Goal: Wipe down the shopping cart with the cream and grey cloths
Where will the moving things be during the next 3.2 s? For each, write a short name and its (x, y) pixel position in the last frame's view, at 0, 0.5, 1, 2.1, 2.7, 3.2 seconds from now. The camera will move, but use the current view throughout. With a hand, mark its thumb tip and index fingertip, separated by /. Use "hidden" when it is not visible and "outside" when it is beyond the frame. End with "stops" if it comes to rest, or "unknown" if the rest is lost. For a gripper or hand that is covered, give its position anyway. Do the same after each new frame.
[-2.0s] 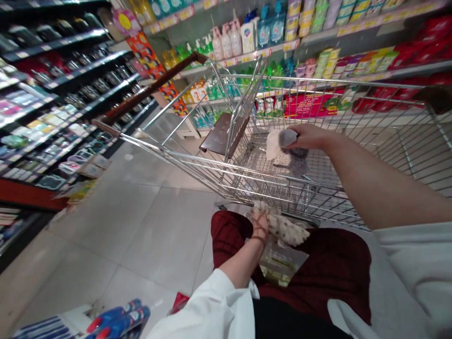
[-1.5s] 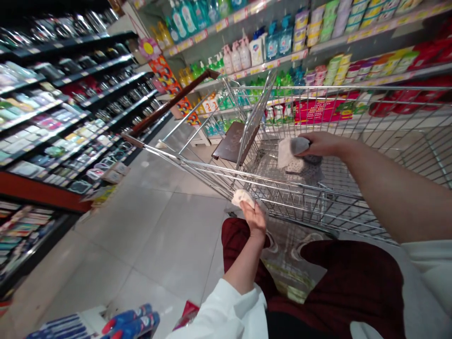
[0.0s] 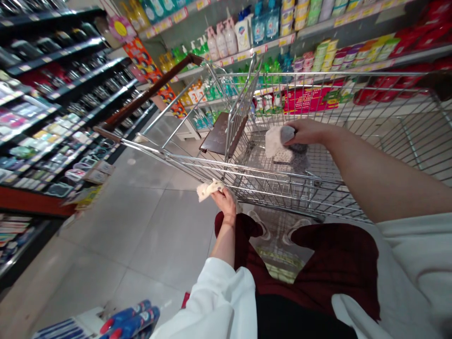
cream spotted cloth: (210, 190) (222, 193) (230, 198) (237, 207) (207, 188) (212, 189)
left hand: (224, 188)/(221, 186) (230, 193)/(229, 192) (241, 198)/(240, 199) (240, 205)/(240, 206) (205, 181)/(207, 184) (210, 186)/(212, 188)

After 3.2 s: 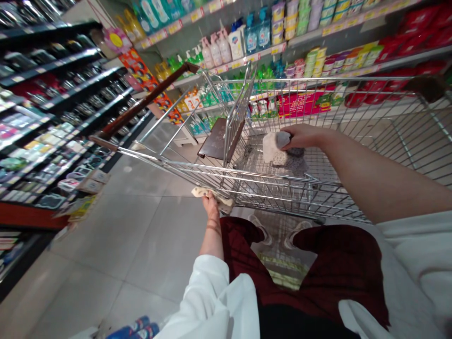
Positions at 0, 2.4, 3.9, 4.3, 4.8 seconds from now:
cream spotted cloth: (210, 195) (277, 169) (280, 177) (268, 177) (203, 168)
left hand: (209, 191)/(210, 194) (297, 181)/(288, 173) (311, 177)/(294, 177) (294, 175)/(279, 177) (199, 159)/(198, 169)

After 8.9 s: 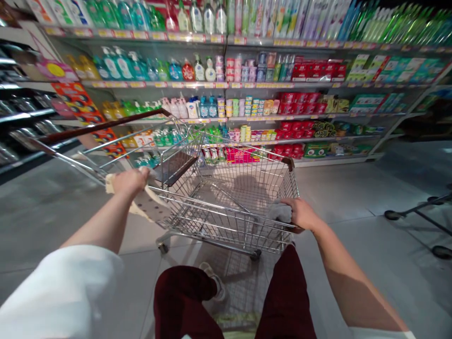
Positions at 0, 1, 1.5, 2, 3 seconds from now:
metal wire shopping cart: (219, 193) (220, 198) (218, 201) (222, 205) (222, 202)
cream spotted cloth: (141, 201) (157, 209) (163, 201) (161, 209) (176, 232)
grey cloth: (280, 216) (225, 273) (284, 188) (280, 192) (279, 211)
left hand: (149, 170)/(140, 178) (161, 176)/(156, 186) (170, 171)/(164, 179) (171, 178)/(169, 187) (177, 219)/(175, 234)
right hand: (286, 214)/(278, 210) (232, 280)/(230, 274) (284, 185)/(283, 185) (286, 193)/(284, 190) (285, 213)/(282, 208)

